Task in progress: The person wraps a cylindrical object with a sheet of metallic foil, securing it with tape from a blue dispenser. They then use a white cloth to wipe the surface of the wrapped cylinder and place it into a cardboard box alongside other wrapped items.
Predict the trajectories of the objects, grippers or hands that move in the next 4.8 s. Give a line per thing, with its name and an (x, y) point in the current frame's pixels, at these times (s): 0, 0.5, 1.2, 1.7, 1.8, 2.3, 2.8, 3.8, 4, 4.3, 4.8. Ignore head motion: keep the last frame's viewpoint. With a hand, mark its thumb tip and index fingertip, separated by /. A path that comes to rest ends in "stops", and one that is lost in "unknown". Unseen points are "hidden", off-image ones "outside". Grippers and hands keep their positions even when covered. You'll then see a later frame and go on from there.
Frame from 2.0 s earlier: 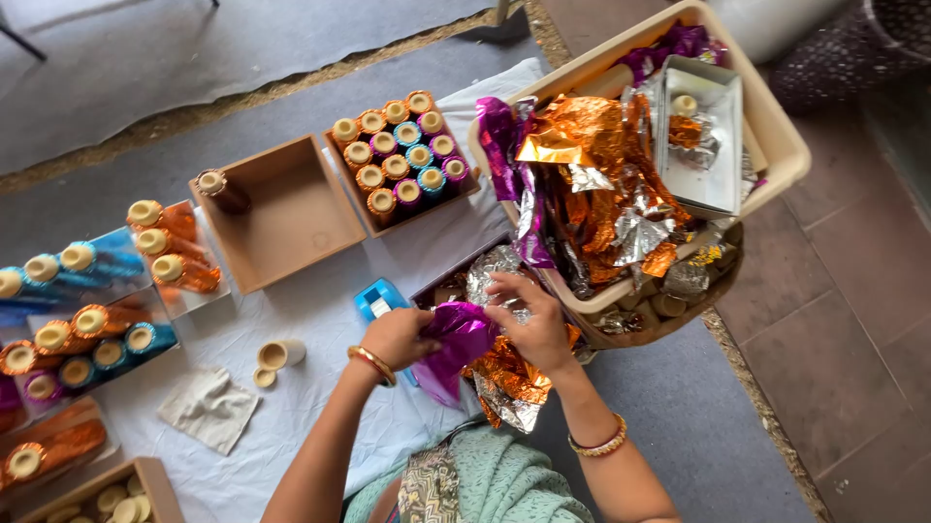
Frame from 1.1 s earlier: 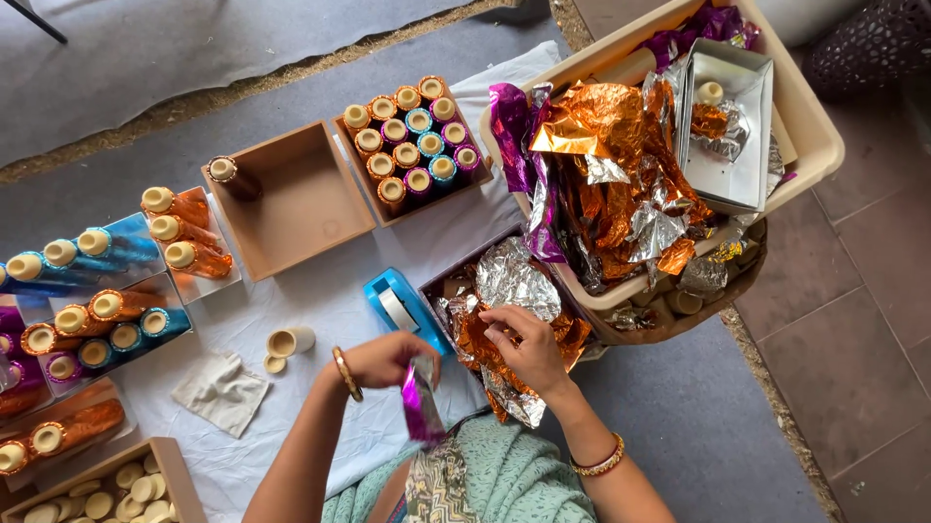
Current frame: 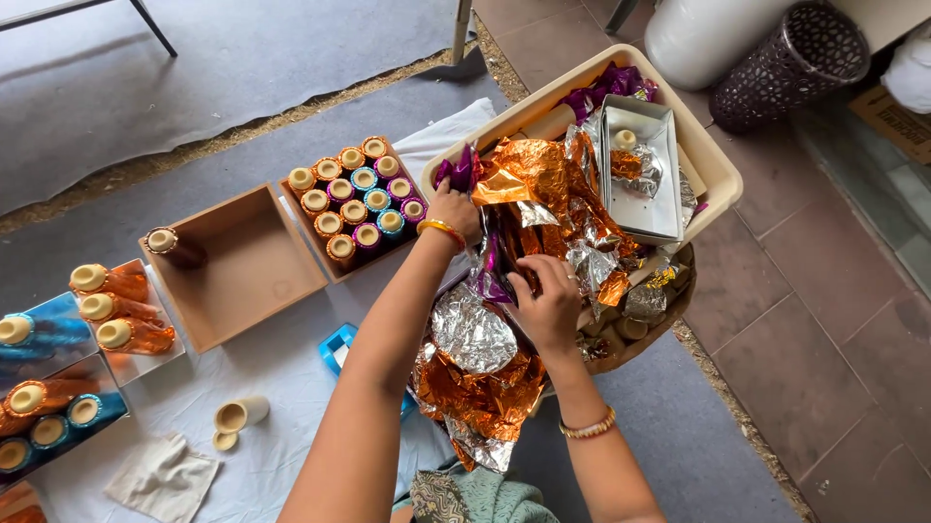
brown and silver foil sheet: (502, 256) (521, 244) (447, 310) (310, 449) (310, 461) (276, 506) (225, 496) (300, 415) (291, 408) stops
cream cylinder: (242, 414) (242, 414) (242, 414) (242, 414) (242, 414) (242, 414) (242, 414) (269, 444) (281, 463) (287, 462) (290, 451)
left hand: (473, 225)/(464, 220) (491, 225)/(490, 218) (425, 295)/(408, 290) (284, 422)/(287, 391) (265, 439)/(264, 421) (215, 464)/(220, 458) (194, 520)/(184, 522) (298, 484)/(294, 478) (280, 471)/(274, 465) (245, 437)/(249, 411) (285, 511)/(301, 478)
right hand: (512, 273)/(522, 263) (555, 252)/(558, 254) (472, 313)/(478, 292) (321, 411)/(317, 394) (312, 408)/(317, 393) (265, 439)/(272, 428) (300, 491)/(304, 486) (284, 445)/(302, 405) (310, 468)/(293, 438) (322, 464)/(293, 437) (336, 445)/(313, 427)

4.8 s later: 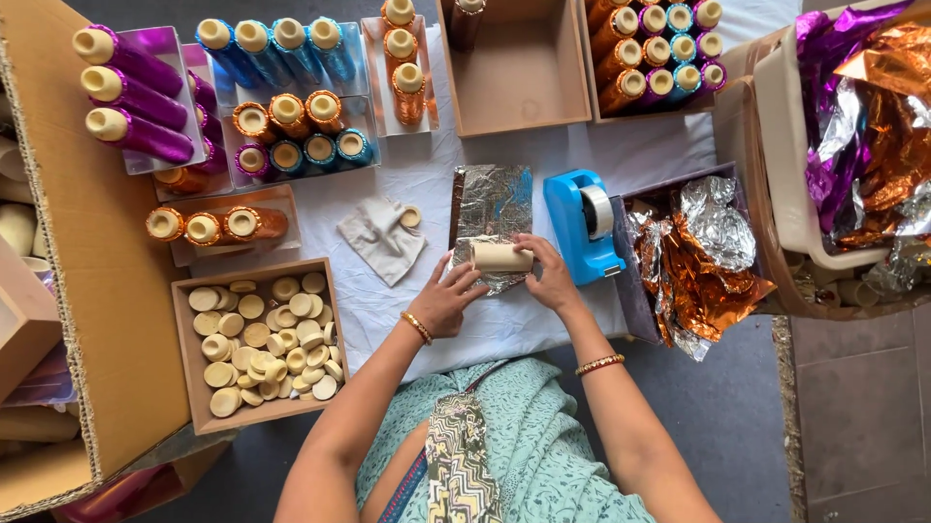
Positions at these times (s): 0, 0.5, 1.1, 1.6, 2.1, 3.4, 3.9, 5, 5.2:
left hand: (458, 312)/(484, 289) (467, 280)/(466, 274) (481, 283)/(492, 254) (476, 265)/(480, 260) (471, 263)/(478, 258) (479, 275)/(476, 264) (480, 272)/(476, 260) (478, 272)/(478, 260) (472, 261)/(477, 247)
right hand: (526, 273)/(516, 247) (524, 290)/(506, 273) (511, 281)/(520, 271) (511, 297)/(513, 275) (518, 297)/(517, 296) (493, 280)/(501, 281) (497, 300)/(502, 297) (522, 258)/(545, 236) (525, 258)/(543, 234)

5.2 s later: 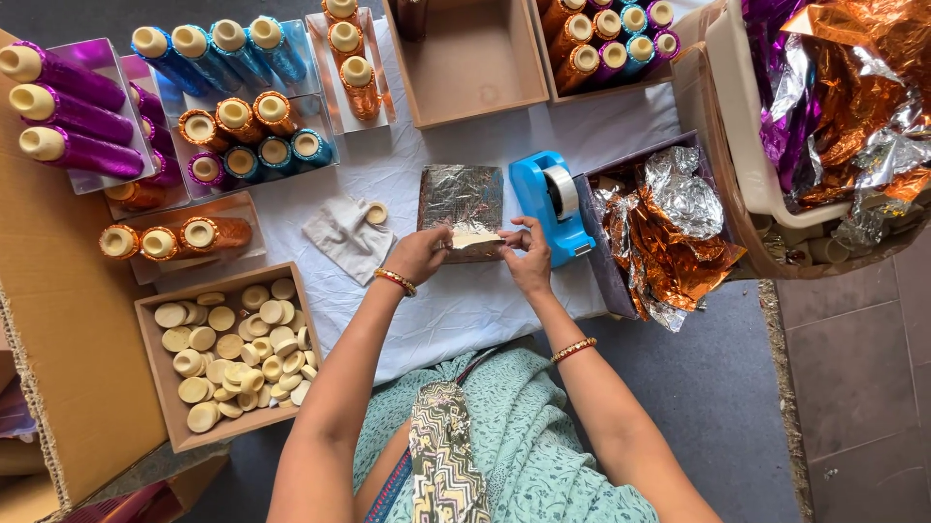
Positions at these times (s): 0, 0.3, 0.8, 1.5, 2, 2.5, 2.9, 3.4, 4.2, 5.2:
left hand: (446, 253)/(450, 238) (452, 241)/(446, 237) (451, 250)/(434, 234) (447, 253)/(449, 240) (443, 251)/(446, 244) (489, 247)/(494, 229) (494, 240)/(492, 239) (497, 245)/(493, 243) (500, 246)/(495, 246) (490, 234)/(486, 235)
right hand: (499, 246)/(515, 220) (498, 245)/(513, 221) (497, 247)/(509, 223) (498, 249)/(503, 232) (499, 251)/(500, 235) (502, 239)/(503, 237) (505, 238)/(505, 238) (504, 253)/(504, 251) (503, 263)/(504, 261) (567, 264)/(572, 255)

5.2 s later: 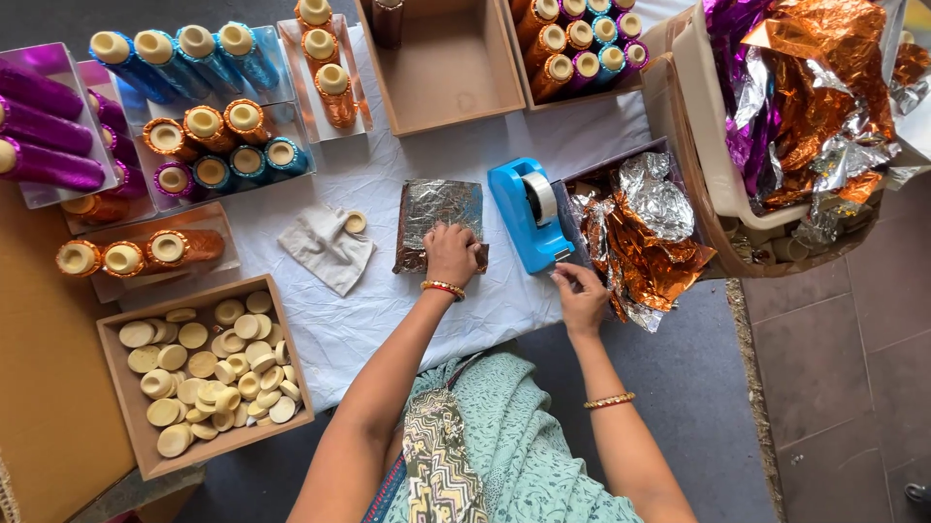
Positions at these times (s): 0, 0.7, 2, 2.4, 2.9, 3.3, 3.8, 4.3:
left hand: (477, 245)/(474, 245) (478, 245)/(474, 247) (478, 250)/(474, 248) (426, 262)/(419, 254) (454, 271)/(455, 270) (458, 280)/(472, 259) (461, 264)/(470, 248) (454, 265)/(463, 235)
right hand: (554, 273)/(559, 264) (545, 269)/(561, 271) (477, 263)/(488, 236) (477, 268)/(478, 242) (478, 272)/(477, 252) (479, 270)/(479, 249) (486, 267)/(483, 248) (474, 274)/(474, 242)

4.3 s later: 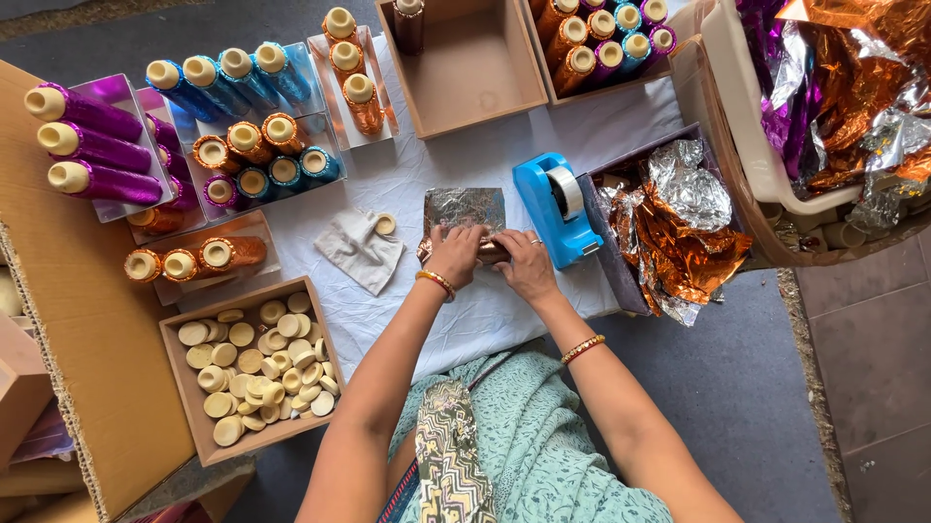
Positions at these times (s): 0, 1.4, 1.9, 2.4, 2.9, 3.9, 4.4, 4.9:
brown and silver foil sheet: (465, 221) (463, 232) (468, 228) (474, 228) stops
left hand: (477, 261)/(484, 231) (461, 262)/(473, 241) (474, 258)/(469, 236) (473, 247)/(471, 231) (471, 242)/(467, 231) (479, 243)/(466, 222) (477, 244)/(464, 223) (474, 242)/(460, 209)
right hand: (496, 269)/(494, 237) (493, 269)/(495, 238) (492, 254)/(495, 233) (489, 251)/(491, 231) (489, 259)/(490, 230) (492, 243)/(490, 216) (480, 214)/(483, 197) (488, 211)/(484, 213)

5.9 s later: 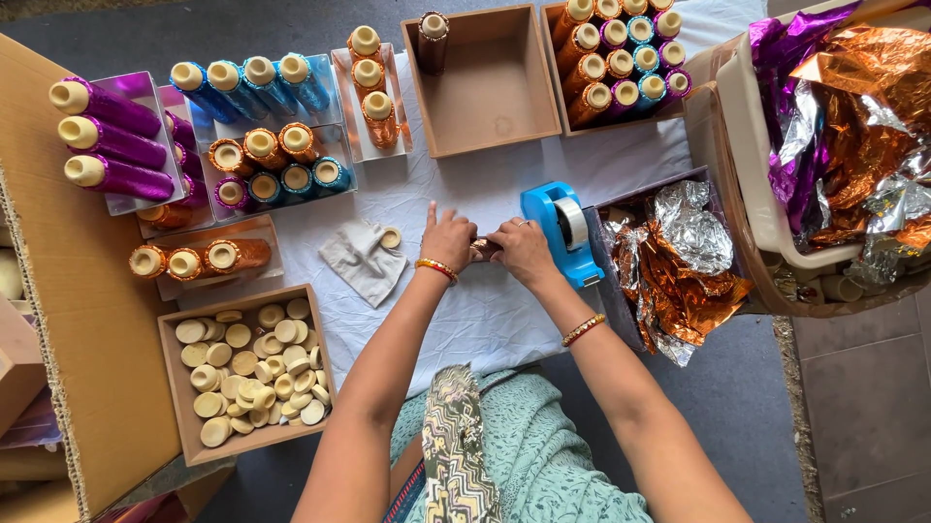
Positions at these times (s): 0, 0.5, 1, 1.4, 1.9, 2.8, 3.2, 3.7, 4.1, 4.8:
strip of clear tape: hidden hidden hidden (582, 234) (585, 242) (587, 275) (588, 277) (504, 252) (484, 236) hidden
right hand: (492, 258)/(489, 239) (490, 252)/(490, 237) (590, 251)/(588, 243) (586, 237)/(584, 244) (591, 250)/(589, 257) (590, 282)/(588, 290) (589, 281)/(584, 288) (507, 254)/(505, 258) (492, 234)/(497, 237) (489, 236)/(508, 230)

